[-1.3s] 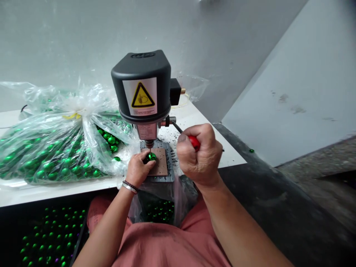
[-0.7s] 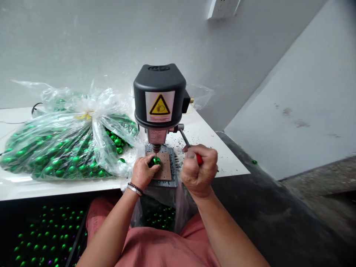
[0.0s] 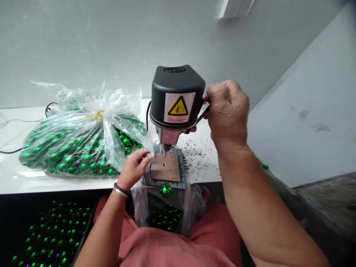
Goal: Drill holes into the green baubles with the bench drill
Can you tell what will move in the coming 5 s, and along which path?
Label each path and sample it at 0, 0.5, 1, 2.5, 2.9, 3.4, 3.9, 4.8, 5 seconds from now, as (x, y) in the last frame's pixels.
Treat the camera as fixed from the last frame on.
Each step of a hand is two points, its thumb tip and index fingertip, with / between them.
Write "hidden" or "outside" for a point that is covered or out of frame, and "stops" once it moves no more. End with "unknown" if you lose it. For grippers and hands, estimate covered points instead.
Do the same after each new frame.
drill feed lever with red knob: (207, 110) (207, 113) (209, 114) (218, 113) (229, 111) (230, 112) (228, 117) (215, 148) (214, 152)
shiny green bauble: hidden hidden (134, 153) (162, 163) (162, 163) (164, 162) stops
left hand: (148, 159)/(148, 153) (135, 166)/(138, 160) (138, 156)/(134, 146) (161, 167)/(161, 155) (162, 166)/(160, 155) (165, 166)/(162, 158) (167, 167)/(165, 157) stops
right hand: (214, 86)/(209, 100) (214, 85)/(212, 100) (218, 87)/(213, 102) (220, 92)/(221, 108) (223, 93)/(223, 109) (221, 97)/(222, 110) (218, 107)/(221, 119) (206, 143)/(212, 149) (204, 148)/(208, 151)

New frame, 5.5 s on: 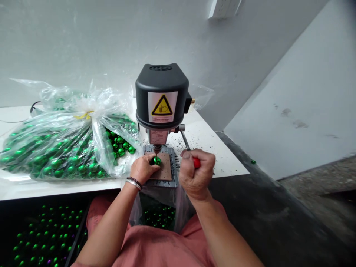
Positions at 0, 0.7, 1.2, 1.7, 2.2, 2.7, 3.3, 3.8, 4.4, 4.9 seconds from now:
drill feed lever with red knob: (192, 156) (207, 113) (209, 117) (209, 117) (208, 108) (209, 109) (209, 124) (201, 148) (196, 154) (206, 118)
shiny green bauble: (157, 161) (158, 204) hidden hidden hidden hidden hidden hidden hidden hidden
shiny green bauble: hidden hidden (149, 162) (154, 160) (155, 160) (154, 159) (157, 161) (157, 162) (157, 161) (154, 163)
left hand: (158, 167)/(158, 159) (153, 169)/(155, 166) (151, 163)/(152, 156) (156, 163)/(155, 155) (156, 162)/(155, 155) (155, 161)/(155, 155) (160, 166)/(157, 155) (159, 166)/(159, 156) (159, 167)/(159, 157) (156, 169)/(156, 158)
right hand: (185, 158)/(188, 156) (199, 100)/(201, 114) (198, 104)/(204, 116) (199, 104)/(202, 115) (199, 95)/(201, 109) (200, 95)/(205, 110) (197, 116)/(202, 124) (192, 144)/(195, 148) (187, 153)/(191, 151) (197, 110)/(198, 119)

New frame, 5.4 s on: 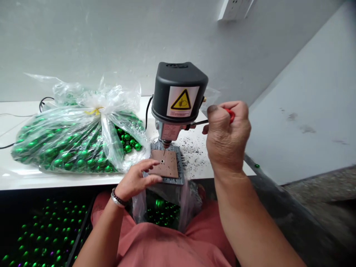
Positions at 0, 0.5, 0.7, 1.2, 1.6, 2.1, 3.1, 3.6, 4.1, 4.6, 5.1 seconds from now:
drill feed lever with red knob: (222, 116) (223, 119) (223, 121) (226, 119) (225, 98) (220, 91) (225, 101) (215, 146) (208, 153) (223, 105) (225, 105)
shiny green bauble: hidden (139, 146) (138, 144) (162, 158) (160, 159) (163, 158) (164, 158) (164, 158) (163, 158) (166, 177) hidden
left hand: (157, 174)/(158, 161) (142, 149)/(139, 142) (144, 147)/(140, 141) (166, 162)/(163, 152) (160, 161)/(159, 155) (163, 160)/(165, 155) (167, 161)/(163, 160) unknown
right hand: (213, 104)/(214, 113) (212, 110)/(214, 117) (212, 111)/(214, 118) (218, 110)/(215, 117) (214, 84)/(221, 100) (207, 77)/(219, 93) (213, 88)/(222, 103) (204, 140)/(209, 142) (198, 151)/(202, 149) (216, 92)/(219, 104) (217, 93)/(221, 106)

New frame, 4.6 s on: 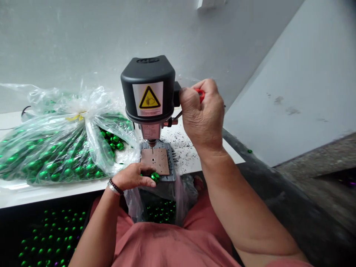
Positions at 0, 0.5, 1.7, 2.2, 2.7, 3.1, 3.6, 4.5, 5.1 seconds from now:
drill feed lever with red knob: (194, 99) (194, 100) (197, 99) (192, 139) (190, 145) (188, 148) (195, 102) (194, 112) (196, 116)
shiny green bauble: hidden (144, 159) (154, 156) (154, 157) (154, 157) (154, 157) (152, 185) hidden hidden
left hand: (155, 182)/(157, 171) (142, 156)/(145, 153) (157, 159)/(155, 151) (157, 160)/(157, 156) (157, 161)/(155, 151) (157, 161)/(154, 151) (150, 173)/(150, 162) (125, 150)/(127, 147) (147, 162)/(144, 152)
right hand: (185, 87)/(190, 99) (184, 88)/(191, 101) (183, 89)/(192, 101) (182, 132)/(187, 135) (180, 143)/(184, 141) (179, 147)/(182, 145) (182, 90)/(187, 102) (184, 103)/(189, 109) (185, 107)/(188, 113)

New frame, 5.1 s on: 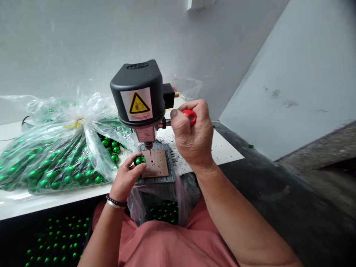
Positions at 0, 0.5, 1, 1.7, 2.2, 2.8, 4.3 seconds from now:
drill feed lever with red knob: (186, 118) (187, 118) (187, 119) (187, 119) (187, 124) (184, 145) (184, 106)
shiny green bauble: (140, 161) (147, 163) (151, 159) (152, 159) (152, 159) (153, 159) hidden
left hand: (145, 165)/(142, 155) (149, 166)/(146, 159) (152, 162)/(153, 154) (154, 162)/(152, 153) (155, 163)/(152, 155) (155, 163)/(153, 157) (141, 161)/(142, 155)
right hand: (174, 110)/(179, 115) (177, 113)/(179, 116) (179, 112)/(177, 116) (179, 112)/(178, 117) (175, 119)/(181, 123) (175, 142)/(178, 142) (172, 95)/(179, 105)

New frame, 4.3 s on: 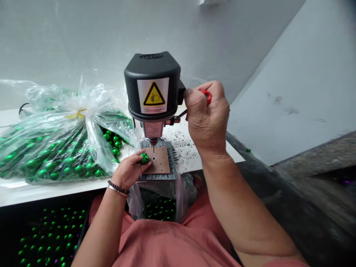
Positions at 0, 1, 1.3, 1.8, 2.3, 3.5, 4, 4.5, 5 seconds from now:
drill feed lever with red knob: (200, 101) (200, 99) (200, 105) (194, 141) (189, 149) (198, 107) (197, 117) stops
shiny green bauble: (144, 159) (155, 156) (154, 155) (155, 155) (155, 155) hidden hidden hidden hidden
shiny green bauble: hidden hidden hidden hidden hidden hidden hidden (131, 147) (144, 155)
shiny green bauble: hidden hidden hidden hidden hidden hidden hidden (130, 163) (138, 161)
left hand: (144, 156)/(145, 151) (158, 159)/(157, 150) (158, 159)/(156, 150) (158, 159)/(157, 150) (157, 160)/(154, 150) (124, 142)/(115, 137) (132, 149)/(128, 142) (133, 151)/(136, 148) (147, 160)/(144, 149)
right hand: (189, 89)/(194, 100) (188, 87)/(196, 100) (188, 97)/(195, 106) (186, 138)/(188, 139) (183, 148)/(184, 147) (192, 96)/(191, 106) (190, 105)/(191, 111) (191, 108)/(192, 114) (191, 111)/(193, 115)

